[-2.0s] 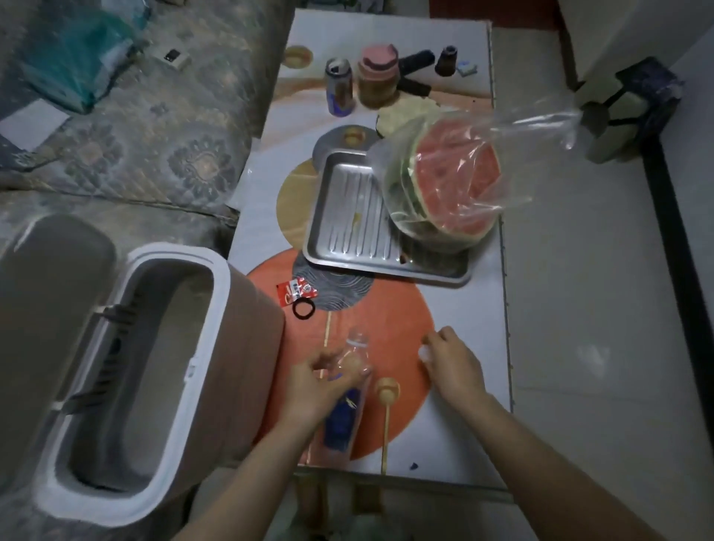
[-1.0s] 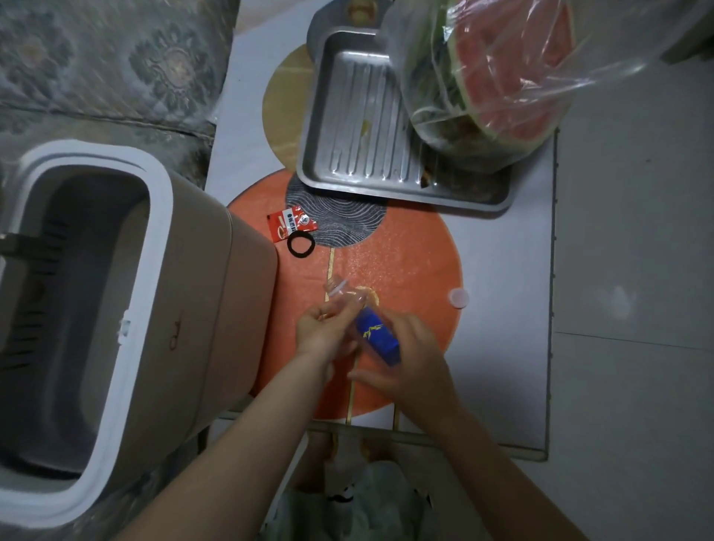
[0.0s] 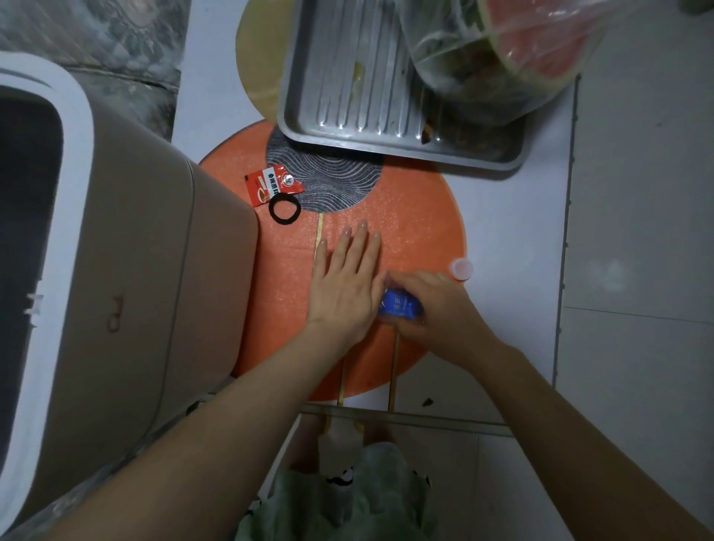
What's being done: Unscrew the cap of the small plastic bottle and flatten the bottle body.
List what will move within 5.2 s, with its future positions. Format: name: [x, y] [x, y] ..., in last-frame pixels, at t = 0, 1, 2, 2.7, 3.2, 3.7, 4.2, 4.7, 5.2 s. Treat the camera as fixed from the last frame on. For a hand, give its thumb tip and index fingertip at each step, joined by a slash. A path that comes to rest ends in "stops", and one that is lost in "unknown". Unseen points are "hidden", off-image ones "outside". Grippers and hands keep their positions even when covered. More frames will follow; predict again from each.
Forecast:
small clear plastic bottle with blue label: [395, 303] hidden [385, 313] [374, 293] [381, 283] [369, 306] hidden hidden hidden
left hand: [383, 270]/[373, 229] [380, 250]/[373, 212] [369, 272]/[356, 236] [355, 248]/[346, 211] [377, 249]/[375, 213] [362, 261]/[354, 227] [362, 262]/[355, 226] [366, 267]/[363, 221] [364, 276]/[360, 234]
right hand: [383, 312]/[388, 275] [389, 257]/[402, 230] [391, 238]/[404, 215] [367, 297]/[376, 263] [380, 277]/[380, 262] [384, 233]/[404, 212] [378, 246]/[396, 218] [385, 248]/[397, 227] [381, 254]/[398, 230]

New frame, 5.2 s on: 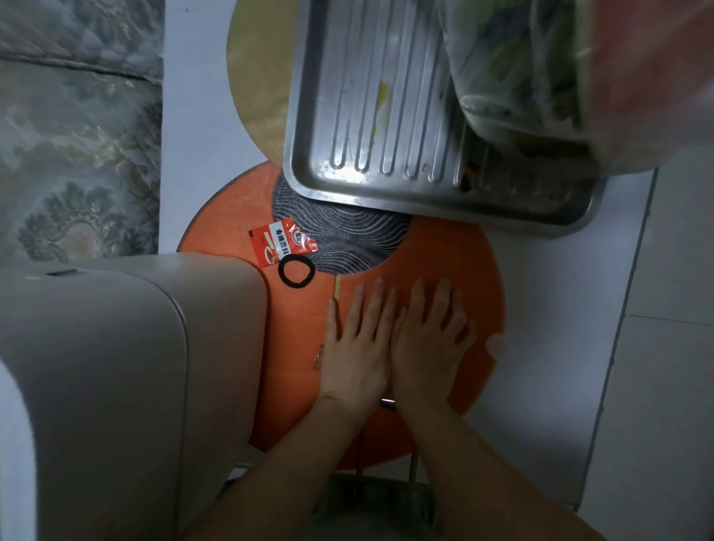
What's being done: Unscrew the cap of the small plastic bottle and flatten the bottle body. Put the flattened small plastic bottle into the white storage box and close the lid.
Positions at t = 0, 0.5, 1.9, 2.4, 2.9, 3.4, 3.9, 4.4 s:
small clear plastic bottle with blue label: hidden [386, 396] [378, 384] [377, 377] [388, 404] [399, 425] hidden hidden
left hand: [386, 345]/[383, 294] [396, 337]/[388, 288] [348, 390]/[346, 346] [371, 387]/[347, 371] [371, 390]/[355, 366] [394, 412]/[379, 370] unknown
right hand: [405, 315]/[426, 287] [402, 327]/[425, 291] [405, 333]/[429, 295] [408, 341]/[431, 306] [473, 366]/[509, 321] [498, 362]/[503, 343] unknown

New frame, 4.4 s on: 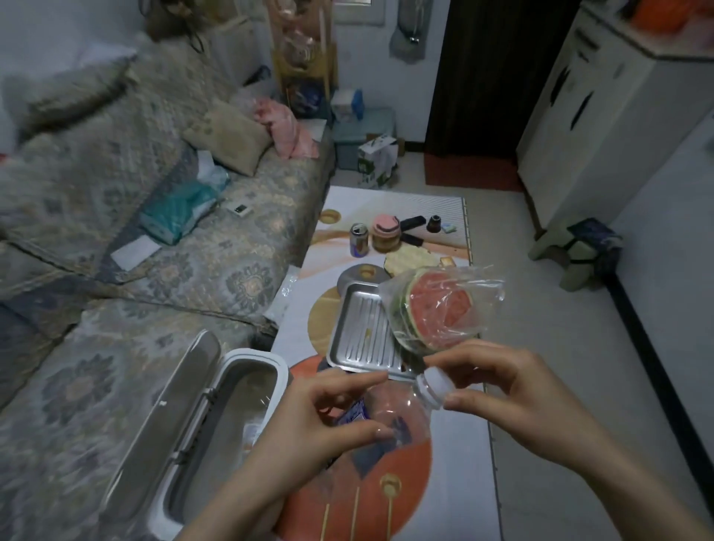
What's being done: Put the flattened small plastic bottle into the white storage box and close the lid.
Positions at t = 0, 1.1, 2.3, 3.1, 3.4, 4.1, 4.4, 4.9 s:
small clear plastic bottle with blue label: [374, 429] [326, 461] [314, 480] [205, 512] [160, 458] [155, 505] [155, 505] hidden
small white bottle cap: [438, 384] [432, 385] [405, 421] [287, 451] [240, 403] hidden hidden hidden
white hinged storage box lid: [162, 429] [162, 429] [162, 429] [162, 429] [162, 429] [163, 412] [186, 418] [221, 435]
left hand: [392, 437]/[391, 375] [365, 453]/[377, 365] [349, 461]/[362, 384] [255, 488]/[252, 430] [182, 502]/[160, 452] [142, 523]/[110, 464] [179, 514]/[152, 457] [235, 519]/[226, 458]
right hand: [440, 400]/[424, 365] [428, 399]/[414, 358] [402, 425]/[381, 384] [281, 462]/[262, 441] [229, 416]/[218, 391] [237, 453]/[227, 422] [272, 475]/[255, 431] [290, 504]/[284, 457]

